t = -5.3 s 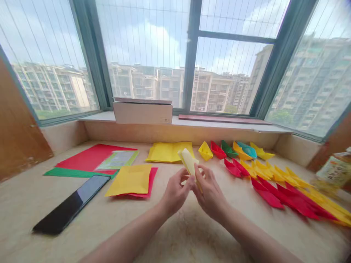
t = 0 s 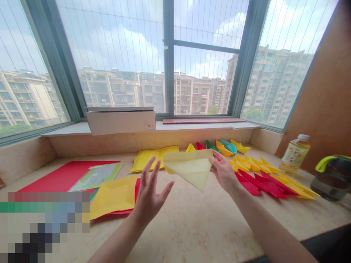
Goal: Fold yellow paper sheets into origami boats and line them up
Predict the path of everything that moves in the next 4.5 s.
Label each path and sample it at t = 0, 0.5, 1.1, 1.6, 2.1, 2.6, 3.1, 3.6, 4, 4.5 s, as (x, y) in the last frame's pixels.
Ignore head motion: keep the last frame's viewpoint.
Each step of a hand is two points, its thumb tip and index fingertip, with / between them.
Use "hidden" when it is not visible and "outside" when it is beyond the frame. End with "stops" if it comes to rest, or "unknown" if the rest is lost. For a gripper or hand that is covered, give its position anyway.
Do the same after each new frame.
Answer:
pale yellow folded paper: (192, 167) (180, 181) (179, 185) (171, 188) (181, 193) (177, 179) (186, 164) (185, 166) (183, 165) (183, 170)
left hand: (169, 181)/(161, 162) (164, 174)/(164, 166) (158, 171)/(170, 169) (158, 170)/(164, 172) (163, 177)/(165, 174) (163, 180)/(166, 177) (161, 172)/(168, 170) (162, 175)/(163, 175) (164, 175)/(168, 172) (175, 182)/(175, 181)
right hand: (209, 157)/(210, 150) (200, 168)/(199, 167) (194, 180)/(197, 191) (192, 186)/(186, 182) (201, 187)/(191, 187) (196, 178)/(192, 184) (202, 166)/(199, 175) (203, 167)/(199, 176) (201, 167)/(199, 173) (201, 165)/(200, 158)

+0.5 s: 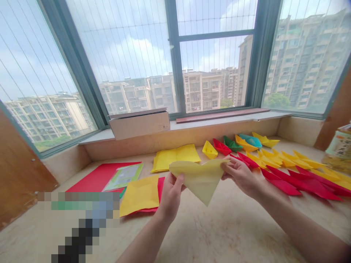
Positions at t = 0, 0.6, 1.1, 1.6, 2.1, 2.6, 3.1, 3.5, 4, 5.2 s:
pale yellow folded paper: (201, 179) (201, 183) (193, 186) (204, 191) (197, 177) (206, 162) (205, 163) (203, 162) (204, 168) (199, 172)
left hand: (185, 173)/(184, 164) (178, 170)/(190, 167) (178, 168)/(184, 170) (184, 176)/(185, 172) (183, 178)/(186, 175) (182, 171)/(188, 169) (183, 173)/(184, 173) (185, 174)/(188, 170) (197, 180)/(196, 179) (195, 180)/(196, 183)
right hand: (221, 165)/(220, 164) (217, 178)/(221, 189) (215, 184)/(207, 180) (225, 185)/(214, 186) (218, 175)/(214, 181) (224, 163)/(221, 172) (225, 164)/(221, 174) (223, 163)/(221, 170) (222, 162)/(220, 154) (224, 168)/(220, 171)

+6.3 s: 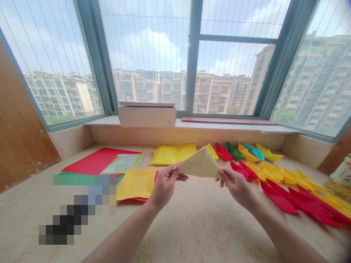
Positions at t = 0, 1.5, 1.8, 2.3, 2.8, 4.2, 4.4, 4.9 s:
pale yellow folded paper: (201, 164) (199, 165) (200, 164) (203, 164) (195, 166) (207, 185) (207, 191) (208, 192)
left hand: (181, 166)/(185, 163) (172, 177)/(180, 164) (178, 174)/(179, 164) (189, 178)/(189, 188) (206, 184)/(207, 192) (204, 187)/(196, 202) (206, 194)/(194, 210) (203, 195)/(196, 209)
right hand: (220, 172)/(217, 177) (221, 172)/(217, 162) (221, 170)/(221, 161) (225, 171)/(221, 165) (208, 187)/(199, 176) (218, 176)/(209, 181) (220, 173)/(218, 187) (219, 177)/(214, 186)

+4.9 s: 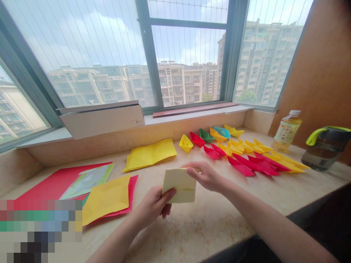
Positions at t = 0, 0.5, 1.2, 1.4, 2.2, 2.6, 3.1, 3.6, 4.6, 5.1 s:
pale yellow folded paper: (180, 186) (180, 188) (175, 189) (173, 187) (174, 180) (174, 188) stops
left hand: (176, 190)/(173, 205) (175, 189)/(174, 201) (169, 179)/(172, 182) (163, 175)/(169, 179) (166, 188)/(175, 179) (175, 207)/(179, 196) (177, 206)/(177, 199) (177, 205)/(177, 193) (178, 198)/(177, 184) (173, 196)/(175, 184)
right hand: (186, 169)/(186, 178) (185, 174)/(188, 182) (182, 171)/(178, 180) (179, 175)/(175, 183) (183, 179)/(173, 174) (181, 197)/(175, 197) (182, 198)/(178, 200) (181, 198)/(177, 198) (178, 194)/(180, 197) (178, 196)/(180, 196)

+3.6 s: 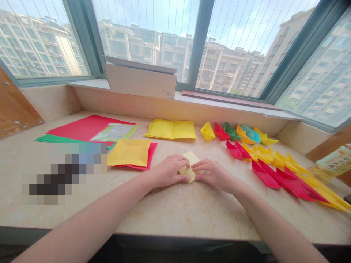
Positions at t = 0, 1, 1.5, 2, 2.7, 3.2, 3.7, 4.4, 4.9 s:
left hand: (189, 181)/(191, 171) (191, 176)/(192, 163) (186, 172)/(190, 162) (185, 172)/(183, 177) (186, 179)/(185, 181) (186, 170)/(187, 172) unknown
right hand: (194, 177)/(190, 175) (191, 172)/(193, 175) (191, 174)/(193, 175) (193, 176)/(187, 177) (197, 177)/(190, 179) (200, 168)/(193, 168) (198, 172)/(192, 170) (195, 164)/(191, 166) (195, 163)/(193, 166)

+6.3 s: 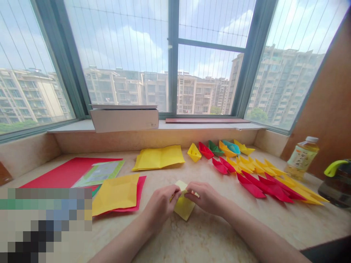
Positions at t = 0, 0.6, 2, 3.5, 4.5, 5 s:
pale yellow folded paper: (184, 200) (186, 194) (185, 190) (186, 183) (189, 180) (190, 181)
left hand: (181, 193)/(181, 198) (179, 191)/(182, 187) (188, 194)/(191, 184) (175, 183)/(177, 170) (173, 182)/(171, 189) (176, 182)/(177, 177)
right hand: (186, 196)/(187, 197) (190, 186)/(190, 188) (193, 193)/(184, 192) (195, 176)/(191, 167) (199, 173)/(198, 171) (199, 173)/(198, 166)

